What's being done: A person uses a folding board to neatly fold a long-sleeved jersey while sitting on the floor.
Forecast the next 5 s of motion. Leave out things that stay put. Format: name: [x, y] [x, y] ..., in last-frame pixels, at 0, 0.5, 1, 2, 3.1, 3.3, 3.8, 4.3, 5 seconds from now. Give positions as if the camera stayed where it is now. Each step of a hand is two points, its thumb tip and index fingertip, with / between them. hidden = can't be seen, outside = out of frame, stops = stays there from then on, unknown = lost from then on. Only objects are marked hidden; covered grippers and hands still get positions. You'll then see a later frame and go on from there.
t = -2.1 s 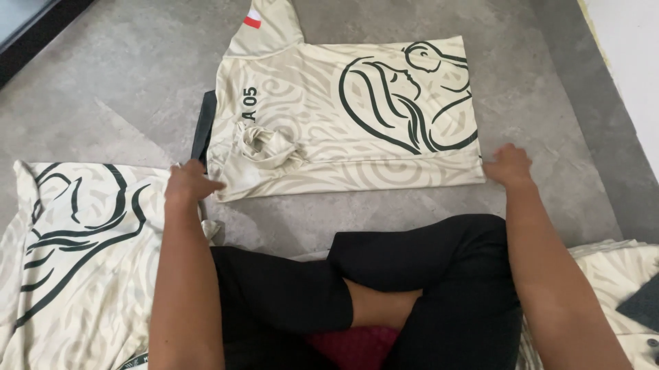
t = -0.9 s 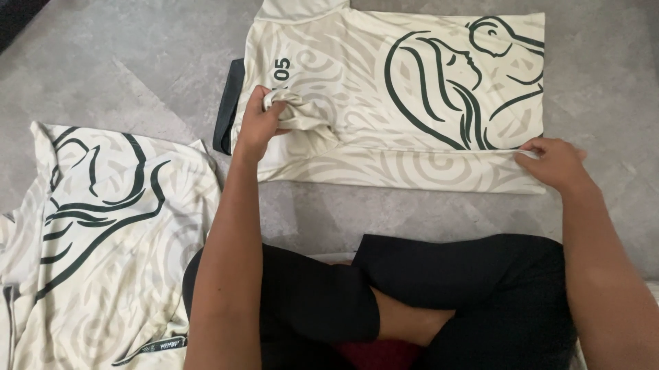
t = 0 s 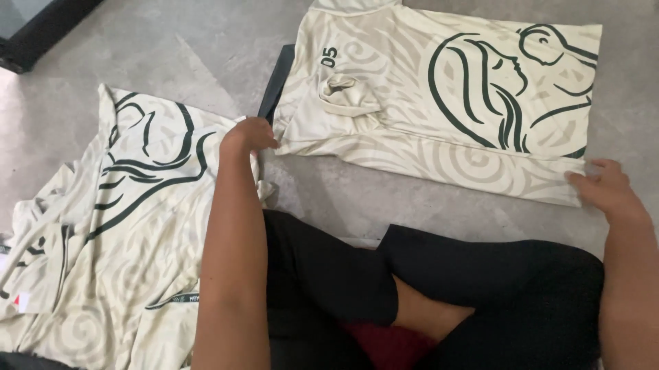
left hand: [275, 148]/[267, 147] [274, 145]/[270, 145] [294, 129]/[282, 123] [365, 114]/[365, 112] [400, 159]/[402, 125] stops
right hand: [573, 180]/[601, 168] [573, 192]/[577, 197] [584, 172]/[595, 165] [561, 156]/[565, 153] [511, 186]/[504, 157] [539, 184]/[535, 153] [405, 175]/[399, 145] [526, 190]/[514, 161] [417, 176]/[406, 151]

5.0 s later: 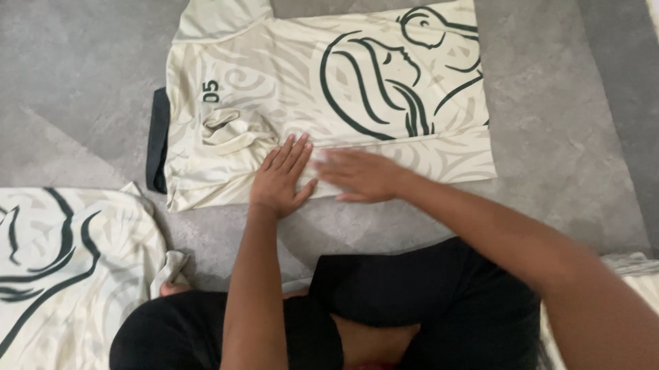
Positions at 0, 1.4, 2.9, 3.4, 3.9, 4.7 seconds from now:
right hand: [337, 201]/[320, 176] [454, 122]/[453, 119] [457, 127]/[457, 116] [470, 114]/[471, 115] [457, 121]/[459, 86] [463, 148]/[459, 116]

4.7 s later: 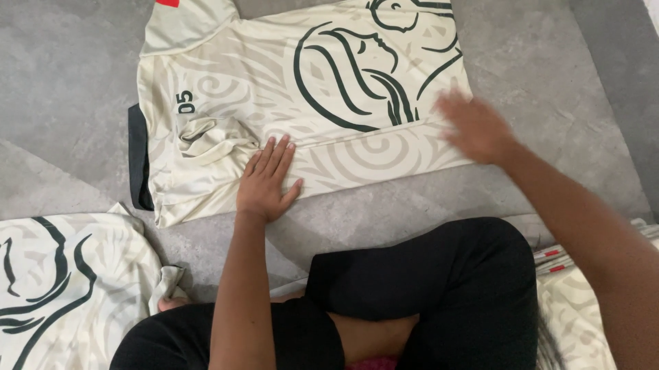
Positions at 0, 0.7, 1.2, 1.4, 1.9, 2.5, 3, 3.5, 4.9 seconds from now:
cream long-sleeved jersey with dark line-art print: [297, 101] [297, 99] [300, 104] [303, 108] [304, 113] [302, 115] [300, 118] [304, 116] [294, 114]
left hand: [302, 183]/[292, 146] [301, 184]/[292, 145] [301, 185]/[290, 148] [303, 192]/[294, 151] [223, 206]/[232, 187] [180, 205]/[171, 204] [166, 207]/[162, 199] [164, 212]/[154, 212] [210, 207]/[207, 203]
right hand: [444, 134]/[437, 102] [335, 166]/[324, 134] [294, 186]/[286, 147] [295, 189]/[288, 150] [295, 188]/[288, 152] [292, 189]/[285, 153] [293, 187]/[286, 152] stops

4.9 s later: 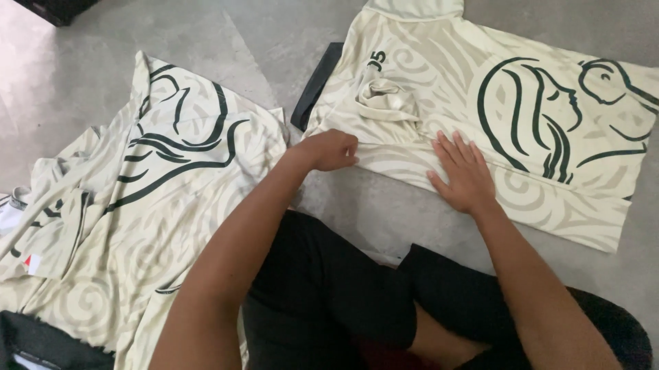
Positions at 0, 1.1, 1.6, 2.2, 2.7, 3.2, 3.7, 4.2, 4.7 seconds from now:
cream long-sleeved jersey with dark line-art print: [475, 116] [471, 105] [477, 108] [474, 116] [466, 127] [476, 126] [465, 124] [464, 124] [459, 124]
left hand: [354, 158]/[349, 154] [426, 160]/[416, 126] [435, 163]/[424, 128] [429, 172]/[419, 138] [425, 188]/[413, 150] [394, 195]/[393, 164] [382, 184]/[374, 152] [380, 178]/[372, 152] [382, 174]/[372, 158]
right hand: [428, 174]/[435, 144] [430, 177]/[428, 145] [585, 221]/[588, 189] [590, 231]/[593, 198] [581, 204]/[587, 194] [406, 128]/[406, 106] [412, 107]/[412, 98] [405, 65]/[409, 82] [378, 84]/[379, 78]

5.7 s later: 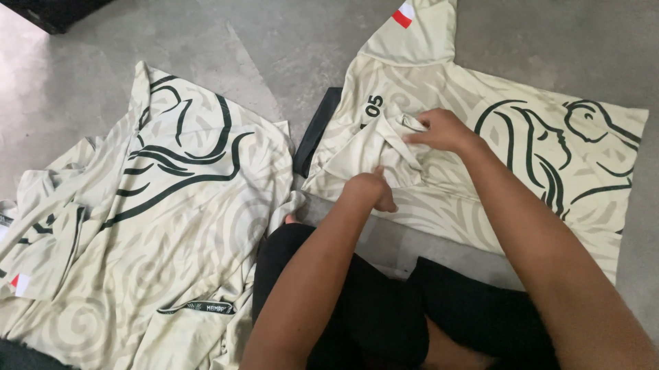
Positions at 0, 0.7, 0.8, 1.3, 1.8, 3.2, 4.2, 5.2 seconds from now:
cream long-sleeved jersey with dark line-art print: [470, 154] [471, 155] [472, 155] [472, 152] [471, 153] [480, 156] [490, 167] [494, 175]
left hand: [391, 212]/[379, 183] [394, 209]/[381, 184] [394, 208]/[382, 183] [389, 207]/[391, 185] [383, 211]/[391, 185] [369, 155]/[379, 140] [359, 189]/[361, 186] [350, 191]/[350, 189]
right hand: [407, 141]/[417, 133] [420, 95]/[421, 96] [418, 102]/[420, 93] [425, 128]/[429, 121] [472, 90]/[471, 85] [553, 197]/[561, 182] [635, 257]/[640, 251] [627, 257]/[636, 255]

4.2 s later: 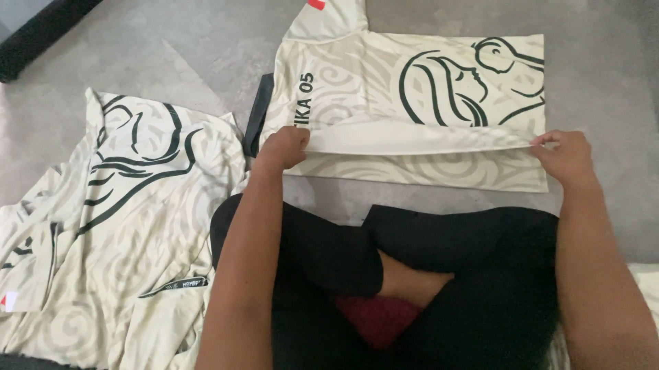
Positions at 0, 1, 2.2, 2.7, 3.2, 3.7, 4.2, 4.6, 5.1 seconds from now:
left hand: [296, 153]/[296, 150] [292, 159]/[293, 159] [284, 168]/[280, 162] [374, 133]/[376, 124] [397, 128]/[394, 124] [383, 124]/[387, 113] [319, 172]/[316, 165] [267, 166]/[269, 160] [266, 168]/[267, 165]
right hand: [534, 155]/[537, 149] [534, 160]/[542, 157] [543, 169]/[558, 158] [536, 148]/[539, 137] [529, 150]/[532, 140] [530, 150]/[538, 145] [531, 168]/[534, 171] [537, 176]/[543, 175] [538, 179]/[539, 176]

